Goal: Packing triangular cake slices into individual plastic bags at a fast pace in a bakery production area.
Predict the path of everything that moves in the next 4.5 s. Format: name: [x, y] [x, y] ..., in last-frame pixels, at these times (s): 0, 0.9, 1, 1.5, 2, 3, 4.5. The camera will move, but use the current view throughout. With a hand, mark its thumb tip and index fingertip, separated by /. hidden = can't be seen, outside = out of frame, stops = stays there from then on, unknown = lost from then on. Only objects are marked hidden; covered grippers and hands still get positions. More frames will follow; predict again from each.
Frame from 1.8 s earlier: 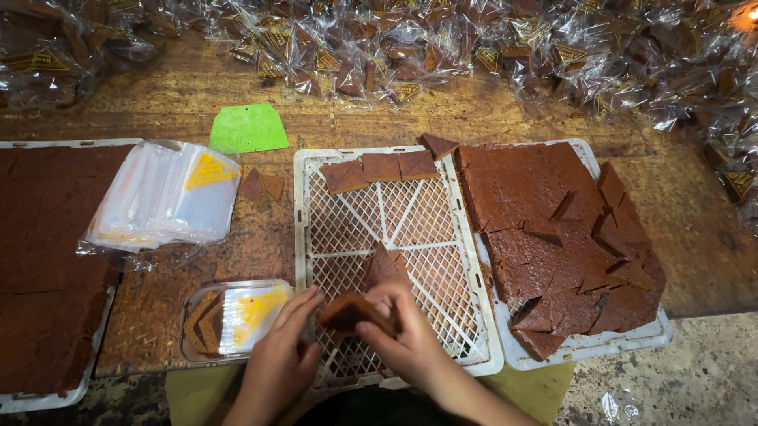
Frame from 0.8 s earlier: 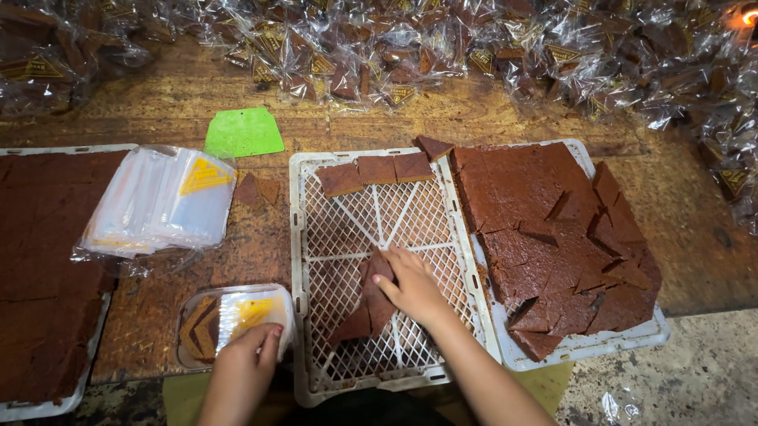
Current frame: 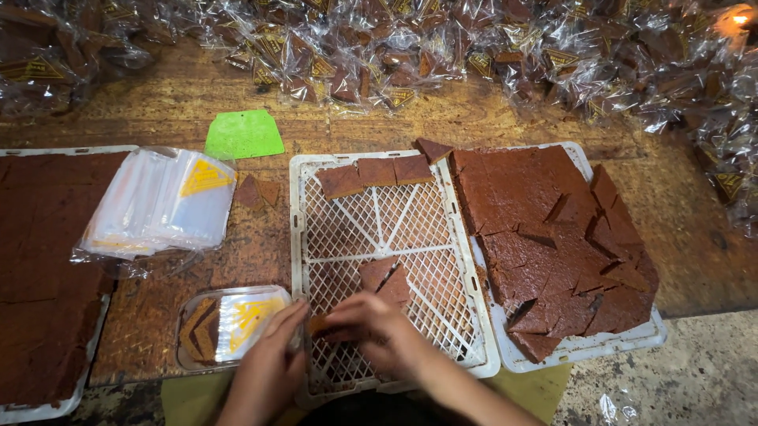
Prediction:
triangular brown cake slice: [378, 273] [379, 285] [382, 288] [323, 333] hidden hidden hidden
triangular brown cake slice: [396, 288] [396, 288] [396, 288] [396, 288] [396, 288] [411, 315] hidden
left hand: [293, 355]/[306, 304] [277, 350]/[283, 336] [280, 350]/[283, 336] [304, 356]/[318, 310] [278, 342]/[271, 340] [267, 350]/[273, 311] [284, 337]/[287, 334]
right hand: [364, 336]/[331, 315] [380, 303]/[379, 280] [392, 300]/[389, 291] [350, 357]/[323, 342] [401, 311]/[373, 267] [418, 329]/[407, 312] [363, 336]/[354, 303]

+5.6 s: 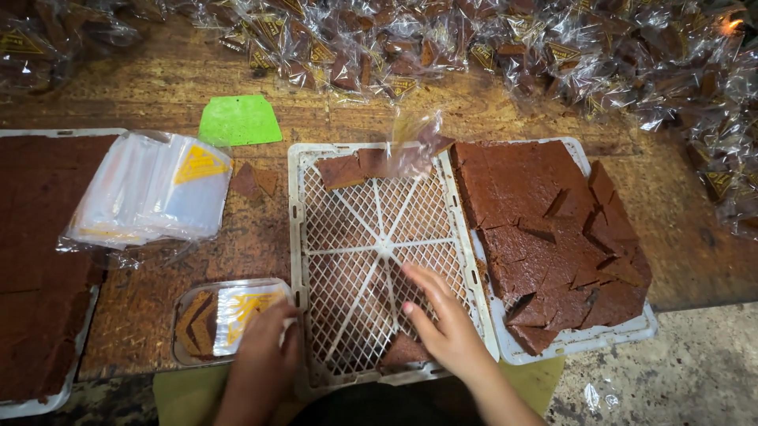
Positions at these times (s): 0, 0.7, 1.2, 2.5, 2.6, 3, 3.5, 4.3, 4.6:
triangular brown cake slice: [334, 168] [334, 168] [334, 168] [334, 168] [334, 168] [334, 168] [329, 164] [330, 259] [330, 259]
triangular brown cake slice: [347, 176] [347, 176] [347, 176] [347, 176] [347, 176] [347, 176] [342, 170] [347, 323] [347, 323]
triangular brown cake slice: [409, 155] [409, 155] [409, 155] [409, 155] [409, 155] [409, 155] [409, 155] [403, 146] [373, 208]
triangular brown cake slice: [421, 164] [421, 164] [421, 164] [421, 164] [421, 164] [421, 164] [421, 164] [412, 155] [380, 216]
triangular brown cake slice: [439, 143] [439, 143] [439, 143] [439, 143] [439, 143] [439, 143] [439, 143] [424, 128] [389, 197]
left hand: [296, 335]/[298, 312] [280, 341]/[286, 324] [281, 340]/[292, 302] [272, 332]/[279, 311] [273, 332]/[280, 310] [278, 319]/[280, 306] [282, 312]/[279, 304] stops
right hand: [405, 308]/[400, 273] [403, 349]/[398, 332] [399, 363]/[398, 350] [371, 338]/[371, 293] [372, 338]/[369, 299] [369, 307]/[369, 271] [331, 175]/[337, 152] [399, 126]/[414, 109] [366, 194]/[376, 191]

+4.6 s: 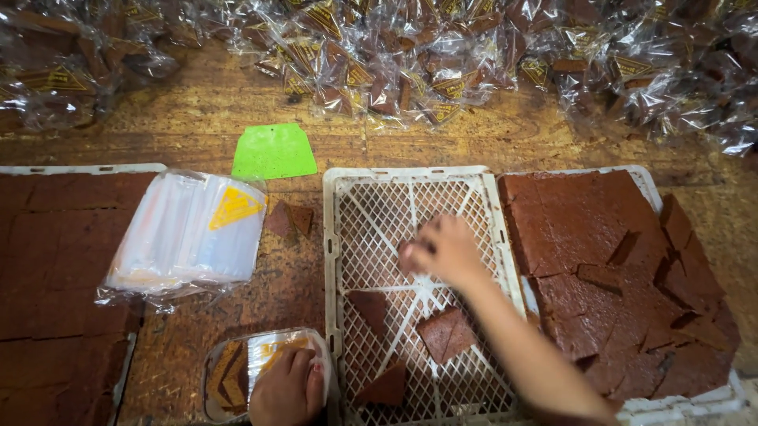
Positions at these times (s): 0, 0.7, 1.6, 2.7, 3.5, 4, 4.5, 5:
triangular brown cake slice: [385, 387] [385, 387] [385, 387] [385, 387] [414, 402] [440, 383] hidden hidden
triangular brown cake slice: [437, 334] [437, 334] [437, 334] [437, 334] [437, 334] [432, 347] [428, 362] [394, 379]
triangular brown cake slice: [413, 254] [401, 303] stops
triangular brown cake slice: [420, 264] [417, 346] stops
triangular brown cake slice: [429, 237] [450, 292] [393, 348] [418, 350] hidden hidden hidden hidden
clear bag with yellow label: hidden [290, 365] [231, 370] [409, 372] hidden hidden hidden hidden
clear bag with yellow label: hidden hidden hidden [357, 372] [381, 382] [433, 385] hidden hidden
left hand: [319, 368]/[313, 357] [304, 390]/[304, 384] [283, 409]/[260, 378] outside [386, 423]/[399, 402] [370, 412]/[395, 392] [308, 389]/[311, 373] [333, 410]/[341, 352]
right hand: [408, 245]/[418, 237] [454, 322]/[460, 306] [375, 388]/[375, 366] [426, 367]/[404, 372] outside/[414, 424] [465, 394]/[445, 358] [440, 394]/[436, 357] [435, 425]/[405, 402]

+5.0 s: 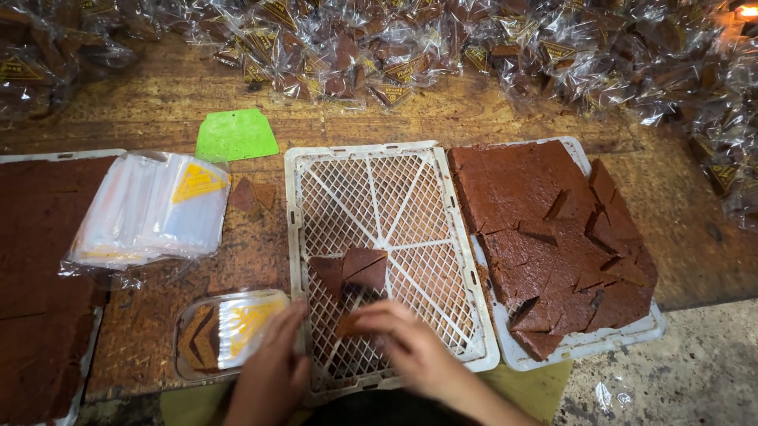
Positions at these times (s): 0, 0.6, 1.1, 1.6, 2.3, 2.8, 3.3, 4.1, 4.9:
triangular brown cake slice: [327, 272] [327, 272] [327, 272] [327, 272] [327, 272] [327, 272] [316, 291] hidden hidden
triangular brown cake slice: [388, 324] [388, 324] [354, 326] [344, 175] hidden hidden hidden hidden hidden
triangular brown cake slice: [360, 260] [360, 260] [360, 260] [360, 260] [331, 318] [378, 138] hidden hidden hidden
triangular brown cake slice: [371, 276] [371, 276] [371, 276] [371, 276] [371, 276] [371, 276] [371, 276] [371, 276] [361, 319]
clear bag with yellow label: hidden [254, 324] [316, 345] [355, 186] hidden hidden hidden hidden hidden
clear bag with yellow label: hidden hidden hidden [255, 326] [314, 328] [377, 150] hidden hidden hidden
clear bag with yellow label: hidden hidden hidden hidden hidden hidden hidden [251, 325] [273, 285]
left hand: [299, 358]/[304, 304] [287, 349]/[283, 335] [300, 355]/[316, 314] [292, 347]/[287, 330] [306, 344]/[317, 300] [298, 349]/[293, 328] [284, 359]/[291, 341] [288, 349]/[283, 337] [329, 360]/[339, 311]
right hand: [380, 338]/[354, 321] [425, 287]/[445, 245] [387, 346]/[364, 324] [387, 265]/[376, 227] [367, 335]/[346, 318] [408, 258]/[411, 219] [326, 310]/[323, 293] [439, 264]/[439, 237] [368, 338]/[355, 315]

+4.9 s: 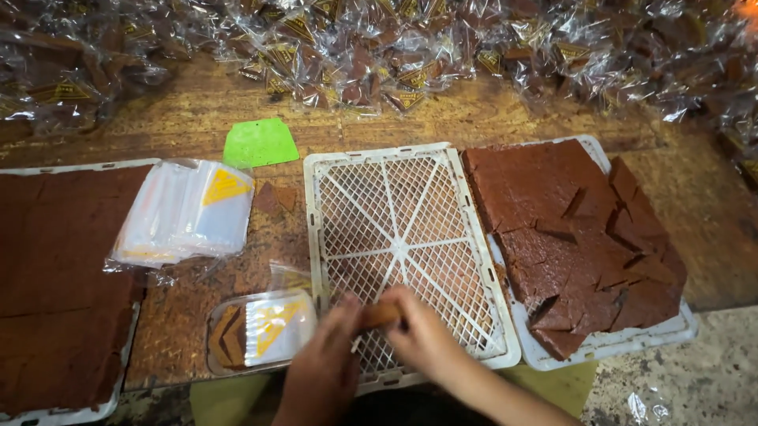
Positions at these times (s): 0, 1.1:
triangular brown cake slice: [379, 315] [398, 338]
clear bag with yellow label: [296, 282] [349, 314]
left hand: [349, 354]/[358, 306] [371, 355]/[379, 314]
right hand: [386, 333]/[374, 310] [400, 357]/[384, 332]

